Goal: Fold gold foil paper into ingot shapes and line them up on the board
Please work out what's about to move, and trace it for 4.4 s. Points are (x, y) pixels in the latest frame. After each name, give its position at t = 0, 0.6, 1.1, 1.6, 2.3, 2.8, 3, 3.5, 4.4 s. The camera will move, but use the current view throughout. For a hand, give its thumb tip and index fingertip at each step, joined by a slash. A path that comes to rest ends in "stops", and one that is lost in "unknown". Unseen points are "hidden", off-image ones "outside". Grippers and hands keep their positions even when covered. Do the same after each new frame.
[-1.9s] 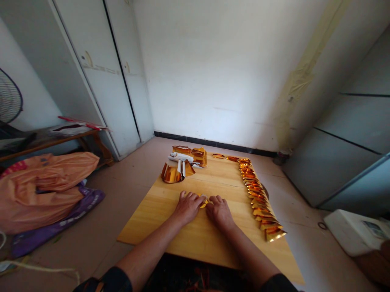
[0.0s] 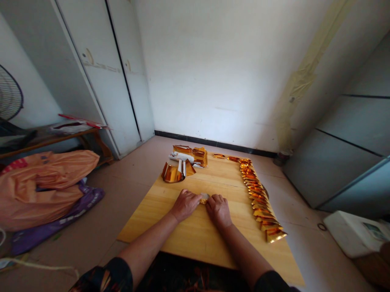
left hand: (198, 201)/(202, 198) (195, 200)/(202, 198) (196, 195)/(200, 189) (195, 195)/(200, 187) (197, 195)/(202, 196) stops
right hand: (208, 202)/(208, 204) (209, 202)/(208, 204) (211, 196)/(210, 197) (209, 196)/(209, 198) (210, 197)/(208, 199) (200, 196)/(207, 194) (200, 196)/(207, 194) (207, 198)/(208, 197) (208, 198)/(207, 199)

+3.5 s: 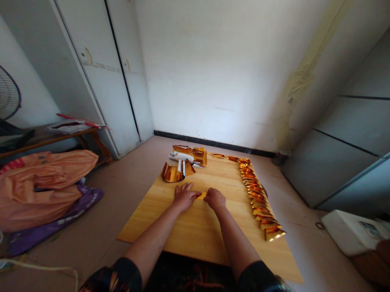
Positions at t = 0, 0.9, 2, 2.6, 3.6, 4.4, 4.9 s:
left hand: (194, 196)/(201, 193) (197, 201)/(199, 193) (201, 195)/(199, 183) (199, 195)/(198, 181) (201, 195)/(202, 190) (199, 197)/(199, 186) (195, 197)/(197, 187)

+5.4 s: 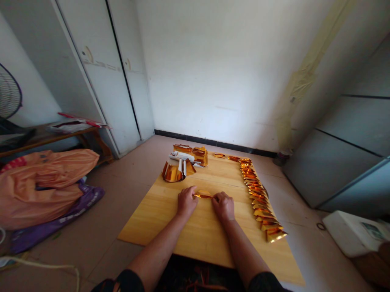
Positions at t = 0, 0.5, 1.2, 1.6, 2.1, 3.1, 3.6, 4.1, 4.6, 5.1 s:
gold foil paper piece: (204, 195) (212, 186) (232, 162) (233, 160) stops
left hand: (193, 197)/(196, 187) (194, 198)/(196, 186) (192, 204)/(196, 194) (192, 205)/(196, 197) (192, 206)/(197, 198) (190, 198)/(193, 192) (177, 184)/(178, 181) (179, 171)/(181, 174) (180, 171)/(179, 175) (187, 181)/(188, 183)
right hand: (216, 197)/(214, 200) (224, 188)/(221, 191) (239, 165)/(239, 166) (240, 164)/(239, 166) (242, 163)/(241, 165) (203, 195)/(202, 199) (204, 199)/(202, 202) stops

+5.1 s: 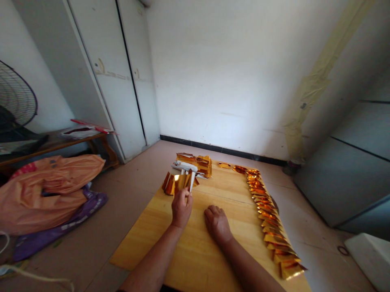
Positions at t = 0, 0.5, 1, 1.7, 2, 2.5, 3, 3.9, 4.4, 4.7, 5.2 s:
gold foil paper piece: (183, 183) (202, 203) (205, 207) (207, 209) (208, 213) (214, 211) (220, 210) (217, 209) (213, 209) stops
left hand: (189, 194)/(190, 197) (198, 217)/(207, 209) (203, 223)/(209, 220) (201, 221)/(208, 216) (201, 211)/(202, 211) (211, 205)/(218, 202) (210, 224)/(220, 214) (210, 208)/(209, 216) (208, 211)/(208, 193) (207, 211)/(211, 201) (208, 212)/(209, 206)
right hand: (207, 214)/(206, 218) (220, 215)/(216, 203) (217, 225)/(212, 224) (218, 221)/(215, 220) (217, 221)/(220, 223) (211, 221)/(210, 223) (219, 215)/(216, 217) (223, 208)/(229, 198) (224, 208)/(223, 199) (223, 206)/(221, 201) (223, 203)/(221, 200)

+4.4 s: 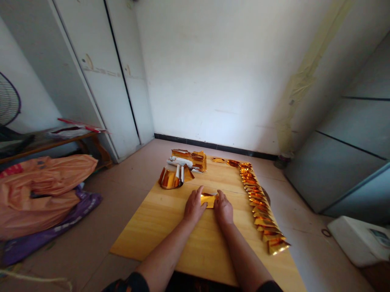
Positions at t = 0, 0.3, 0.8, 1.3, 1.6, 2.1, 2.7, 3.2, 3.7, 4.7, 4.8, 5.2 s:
left hand: (204, 203)/(204, 187) (203, 203)/(206, 194) (204, 204)/(205, 198) (204, 204)/(205, 199) (204, 204)/(205, 199) (204, 204)/(204, 199) (204, 206)/(204, 199) (203, 207)/(205, 199) (200, 208)/(205, 199) (202, 204)/(204, 204) (201, 203)/(202, 203) (201, 199)/(199, 202)
right hand: (218, 200)/(217, 192) (218, 198)/(216, 193) (217, 195)/(216, 193) (219, 195)/(218, 193) (218, 195)/(217, 195) (218, 197)/(217, 196) (209, 204)/(212, 195) (211, 206)/(212, 196) (223, 204)/(218, 196) (214, 203)/(214, 208) (214, 201)/(213, 205) (216, 198)/(213, 197)

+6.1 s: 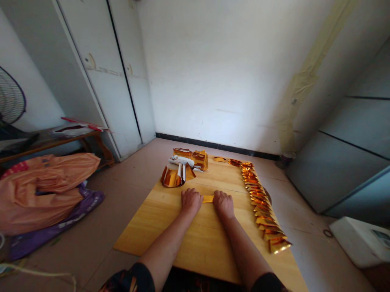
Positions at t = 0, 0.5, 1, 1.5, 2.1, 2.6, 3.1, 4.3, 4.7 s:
right hand: (217, 195)/(216, 197) (217, 196)/(216, 196) (213, 199)/(213, 199) (209, 202)/(213, 199) (221, 201)/(215, 198) (219, 198)/(215, 196) (220, 200)/(214, 200) (215, 202)/(213, 205) (214, 203)/(211, 203)

